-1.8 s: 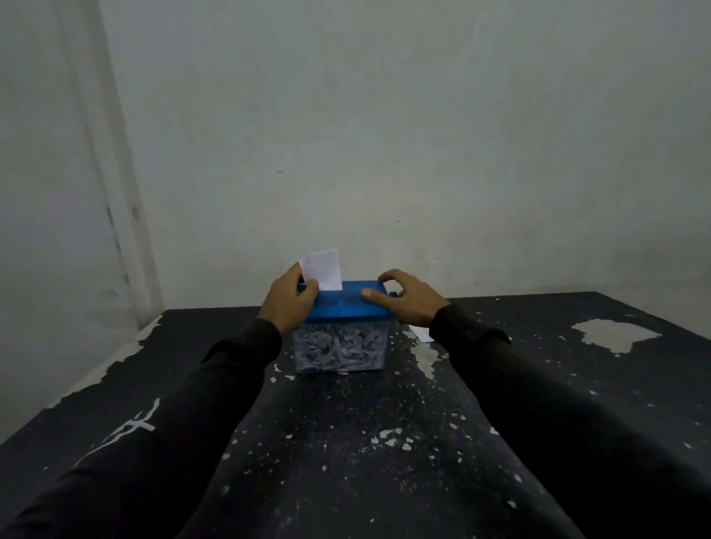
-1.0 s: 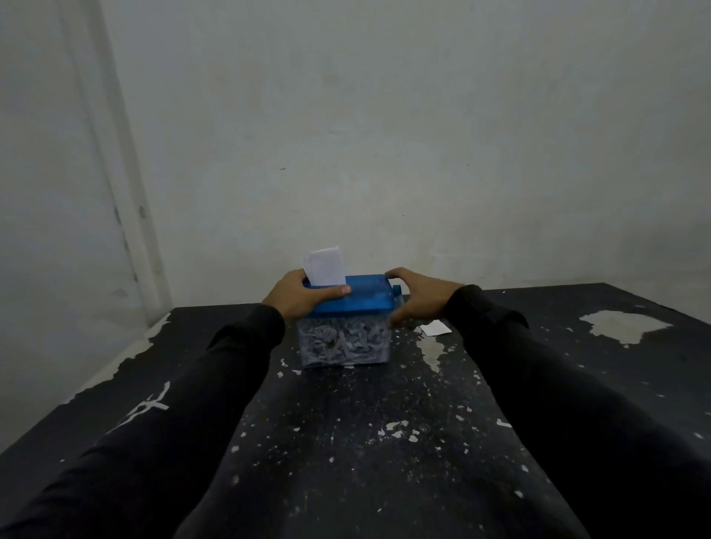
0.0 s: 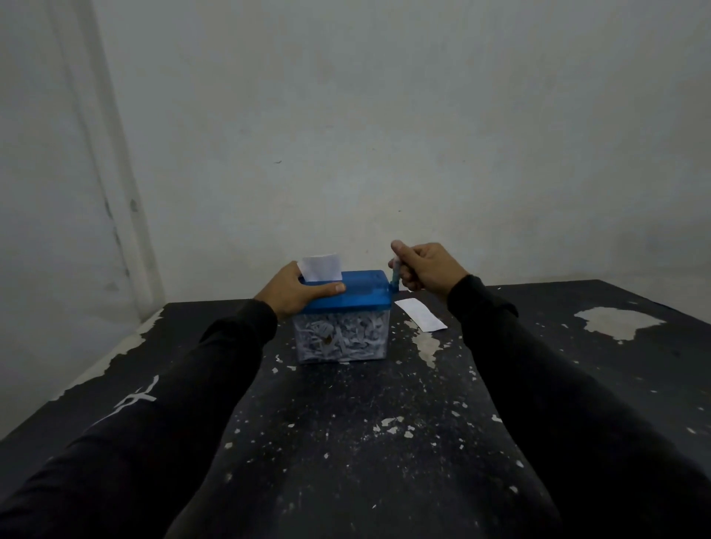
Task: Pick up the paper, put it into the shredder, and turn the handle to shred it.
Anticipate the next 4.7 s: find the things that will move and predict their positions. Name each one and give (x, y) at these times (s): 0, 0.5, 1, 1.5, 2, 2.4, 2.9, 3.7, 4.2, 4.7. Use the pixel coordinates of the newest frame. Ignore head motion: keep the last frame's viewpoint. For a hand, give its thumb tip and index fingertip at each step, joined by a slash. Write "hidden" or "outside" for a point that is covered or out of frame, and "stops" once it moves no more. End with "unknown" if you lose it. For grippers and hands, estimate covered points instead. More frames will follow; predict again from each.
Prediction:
white printed receipt: (421, 315) (421, 315) (421, 315) (421, 315) (421, 315) (414, 310) (418, 280) (412, 310) (412, 293) (369, 211)
shredder crank handle: (397, 270) (395, 280) (403, 302) (393, 268) (401, 311) stops
left hand: (341, 285)/(334, 274) (343, 286)/(334, 284) (345, 286)/(332, 279) (343, 291)/(328, 280) (345, 290)/(331, 283) (344, 290)/(332, 280) (344, 286)/(329, 273) (346, 285)/(326, 272) (344, 287)/(325, 272) (375, 240)/(376, 246)
right hand: (393, 242)/(393, 271) (391, 260)/(394, 281) (412, 299)/(409, 320) (391, 238)/(399, 256) (410, 290)/(409, 318) (428, 321)/(425, 319) (442, 295)/(445, 280) (420, 321)/(430, 310) (426, 314)/(435, 294) (380, 267)/(395, 236)

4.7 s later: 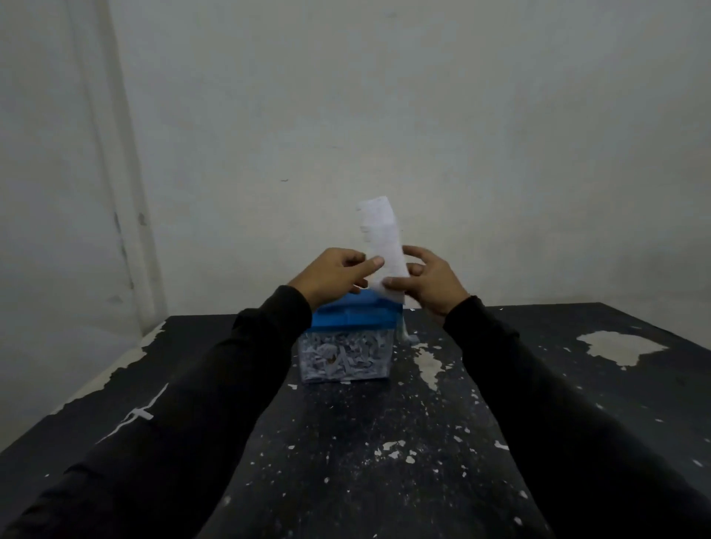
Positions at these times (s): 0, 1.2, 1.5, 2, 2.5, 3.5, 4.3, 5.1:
white printed receipt: (383, 248) (353, 259) (355, 259) (350, 265) (356, 259) (353, 276) (345, 248) (326, 280)
left hand: (379, 260)/(380, 265) (347, 241)/(349, 270) (344, 241)/(349, 271) (343, 246)/(348, 265) (340, 245)/(352, 252) (341, 252)/(351, 259) (343, 264)/(338, 246) (322, 289)/(321, 280)
right hand: (384, 286)/(398, 255) (362, 255)/(359, 252) (364, 255)/(360, 253) (356, 264)/(359, 248) (359, 257)/(361, 243) (363, 253)/(356, 256) (350, 255)/(354, 245) (332, 293)/(339, 294)

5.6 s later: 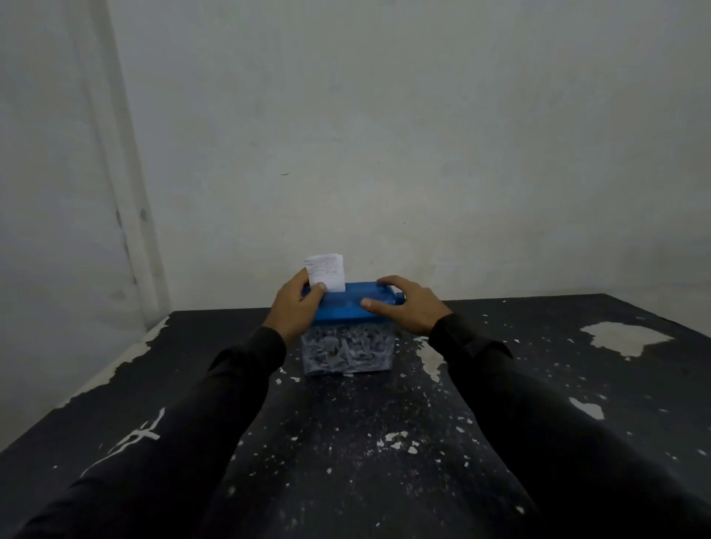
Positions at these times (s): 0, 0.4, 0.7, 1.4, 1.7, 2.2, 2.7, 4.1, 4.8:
shredder crank handle: hidden hidden (408, 316) (410, 285) (401, 281) (405, 309) (410, 301) (408, 320) hidden
left hand: (321, 283)/(322, 269) (344, 292)/(329, 275) (346, 295)/(333, 283) (346, 296)/(338, 284) (347, 299)/(342, 288) (351, 305)/(341, 295) (349, 304)/(338, 290) (350, 299)/(334, 284) (343, 288)/(335, 286)
right hand: (363, 301)/(377, 283) (370, 324)/(378, 284) (398, 328)/(392, 294) (401, 279)/(404, 300) (389, 258)/(398, 277) (405, 306)/(404, 323) (419, 296)/(414, 315) (405, 311)/(410, 335) (383, 284)/(381, 284)

